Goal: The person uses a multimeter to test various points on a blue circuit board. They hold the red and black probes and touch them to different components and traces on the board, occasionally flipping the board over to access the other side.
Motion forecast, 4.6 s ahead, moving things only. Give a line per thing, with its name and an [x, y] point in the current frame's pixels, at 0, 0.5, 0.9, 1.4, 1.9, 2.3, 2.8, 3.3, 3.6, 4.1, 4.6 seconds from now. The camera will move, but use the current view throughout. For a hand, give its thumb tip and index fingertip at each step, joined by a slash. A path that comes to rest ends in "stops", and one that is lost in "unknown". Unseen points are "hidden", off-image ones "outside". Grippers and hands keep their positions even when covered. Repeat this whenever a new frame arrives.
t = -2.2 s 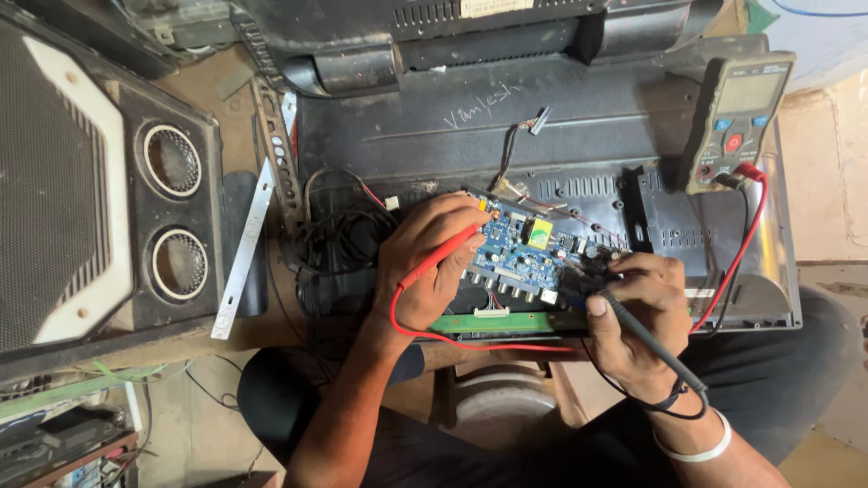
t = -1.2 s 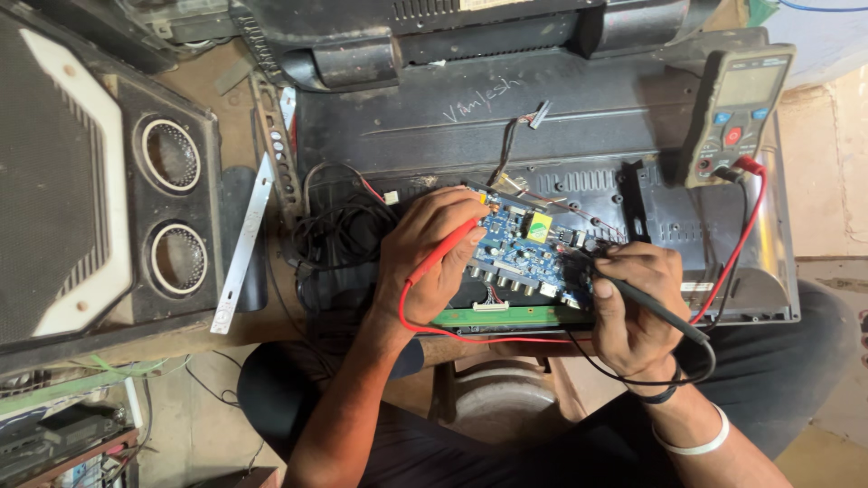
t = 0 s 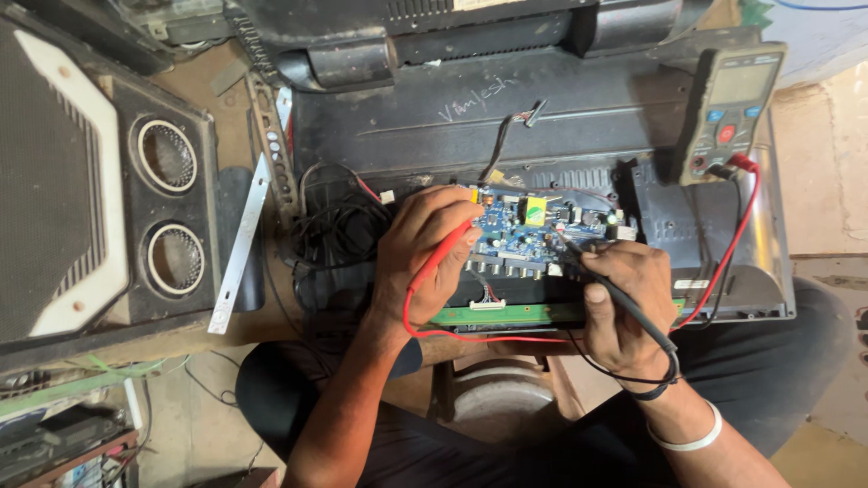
red multimeter probe: [443, 249] [452, 275] [443, 269] [415, 229] [402, 230] [426, 234] [437, 242] [451, 257] [455, 257] [472, 263] [475, 264]
black multimeter probe: [625, 301] [622, 302] [608, 302] [581, 283] [590, 286] [622, 291] [612, 300] [616, 304] [618, 303] [606, 308] [607, 308]
left hand: [478, 232]/[475, 207] [495, 248]/[493, 224] [486, 241]/[485, 215] [454, 216]/[461, 195] [449, 230]/[462, 213] [477, 234]/[475, 210] [484, 237]/[482, 215] [500, 260]/[500, 231] [504, 260]/[502, 229] [518, 261]/[513, 233] [519, 263]/[517, 230]
right hand: [587, 281]/[591, 257] [584, 281]/[587, 260] [575, 271]/[578, 253] [556, 285]/[561, 280] [555, 284]/[563, 265] [593, 280]/[617, 221] [580, 280]/[587, 253] [583, 278]/[590, 268] [582, 276]/[589, 266] [576, 279]/[585, 271] [578, 279]/[585, 272]

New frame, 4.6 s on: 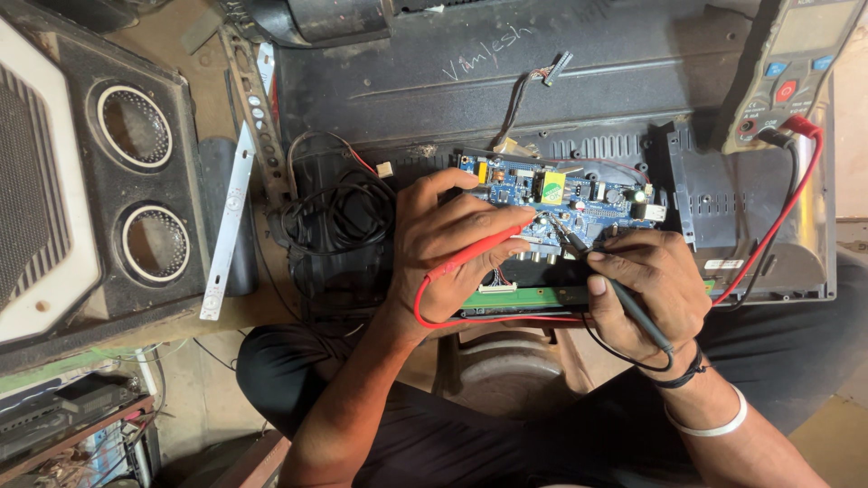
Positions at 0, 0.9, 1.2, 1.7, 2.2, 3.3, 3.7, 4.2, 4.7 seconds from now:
red multimeter probe: [477, 248] [462, 221] [468, 219] [474, 221] [474, 226] stops
black multimeter probe: [624, 297] [625, 294] [624, 295] [626, 296] [633, 294] [609, 301] [612, 304] [632, 312] [597, 315]
left hand: [527, 247]/[526, 210] [482, 222]/[492, 195] [490, 225]/[497, 210] [496, 232]/[508, 214] [501, 233]/[512, 215] stops
right hand: [593, 265]/[602, 257] [593, 265]/[603, 256] [592, 264]/[603, 255] [593, 266]/[604, 255] [600, 265]/[610, 255] [587, 270]/[591, 261] [588, 266]/[591, 262] [617, 263]/[618, 257] [572, 294]/[574, 269]

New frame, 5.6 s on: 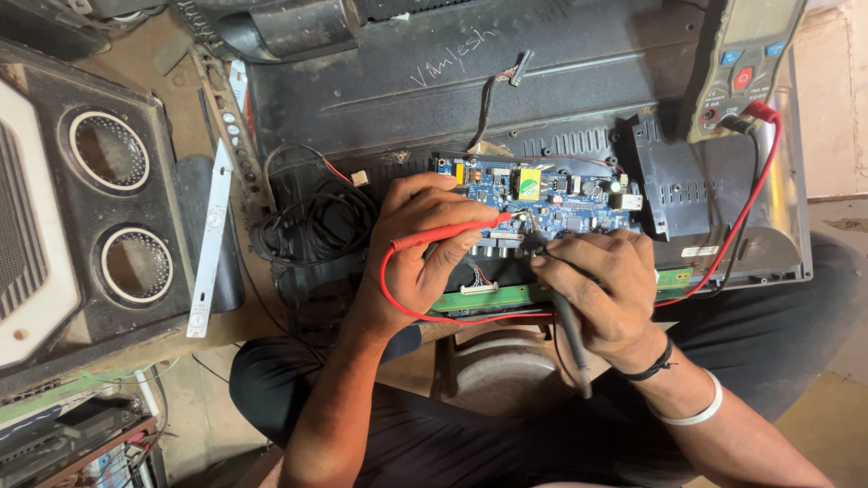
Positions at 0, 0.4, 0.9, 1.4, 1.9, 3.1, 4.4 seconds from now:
red multimeter probe: [452, 230] [449, 226] [402, 209] [428, 223] stops
black multimeter probe: [563, 312] [572, 292] [619, 280] [599, 279] [597, 282] [588, 284] [598, 286]
left hand: [480, 232]/[487, 214] [474, 230]/[480, 207] [418, 210]/[426, 195] [462, 217]/[460, 207] stops
right hand: [540, 274]/[540, 259] [547, 269]/[554, 267] [573, 267]/[591, 250] [558, 256]/[567, 249] [554, 257]/[564, 250] [552, 257]/[556, 250] [554, 261]/[563, 254]

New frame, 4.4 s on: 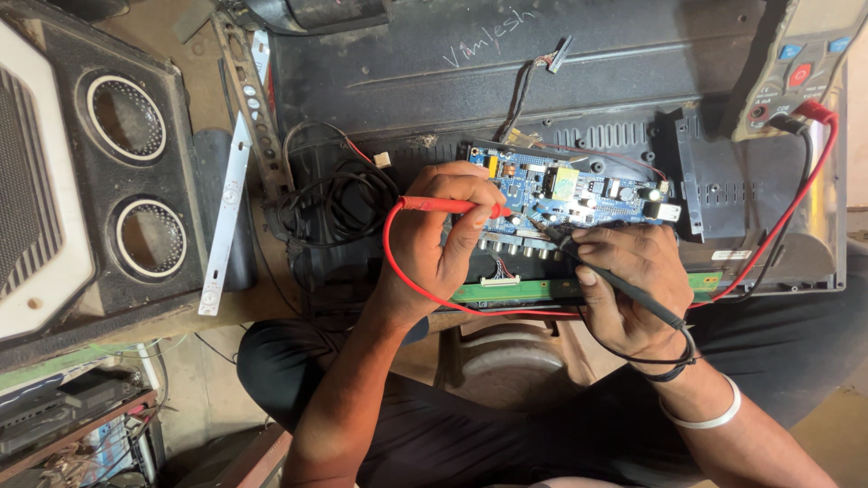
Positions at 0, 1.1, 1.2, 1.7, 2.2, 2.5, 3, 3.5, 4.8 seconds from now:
black multimeter probe: [624, 286] [619, 285] [616, 285] [615, 285] [613, 288] [616, 287] [602, 287] [601, 284] [626, 290]
right hand: [579, 258]/[590, 251] [581, 253]/[587, 248] [579, 253]/[586, 251] [578, 253]/[583, 249] [576, 254]/[582, 249] [579, 254]/[587, 248] [569, 248]/[576, 247] [567, 249]/[570, 242] [587, 254]/[592, 248]

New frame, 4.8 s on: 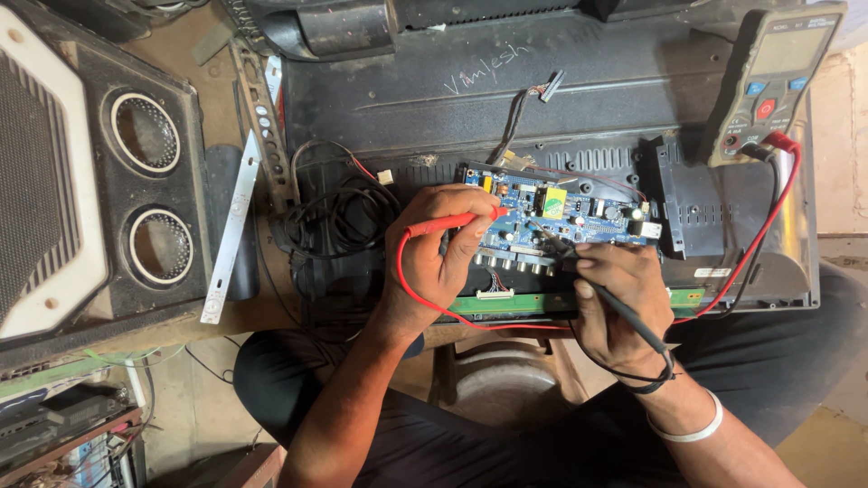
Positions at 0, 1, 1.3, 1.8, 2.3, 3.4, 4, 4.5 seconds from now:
red multimeter probe: [456, 221] [462, 240] [467, 246] stops
black multimeter probe: [617, 302] [625, 309] [620, 315] [594, 314] [591, 314] [638, 282] stops
left hand: [485, 218]/[485, 205] [495, 227]/[494, 216] [505, 242]/[504, 236] [506, 237]/[505, 229] stops
right hand: [579, 268]/[584, 262] [585, 277]/[595, 267] [575, 279]/[590, 272] [554, 277]/[571, 276] [550, 275]/[549, 270] [580, 258]/[593, 243] [573, 255]/[582, 242] [579, 253]/[592, 241]

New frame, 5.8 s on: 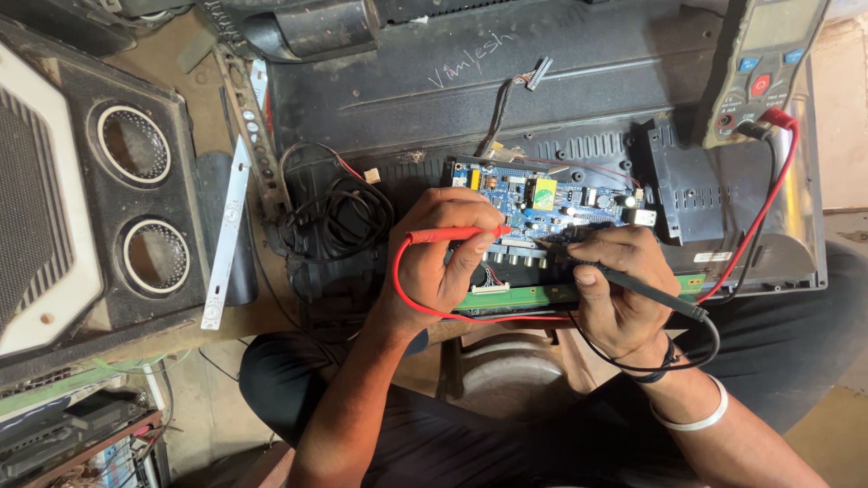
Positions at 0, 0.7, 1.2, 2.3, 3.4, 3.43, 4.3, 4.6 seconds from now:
red multimeter probe: [458, 233] [462, 236] [463, 237] [461, 235] [429, 223] [422, 220] [419, 220] [395, 221]
black multimeter probe: [637, 286] [631, 289] [627, 288] [663, 289] [655, 290] stops
left hand: [495, 233]/[493, 223] [498, 237]/[498, 226] [499, 238]/[496, 228] [504, 236]/[497, 226] [462, 228]/[469, 216] [457, 225]/[464, 214] [448, 221]/[454, 211] [423, 220]/[429, 202]
right hand: [573, 260]/[581, 247] [568, 263]/[577, 247] [567, 261]/[578, 253] [610, 263]/[608, 253] [597, 265]/[600, 253] stops

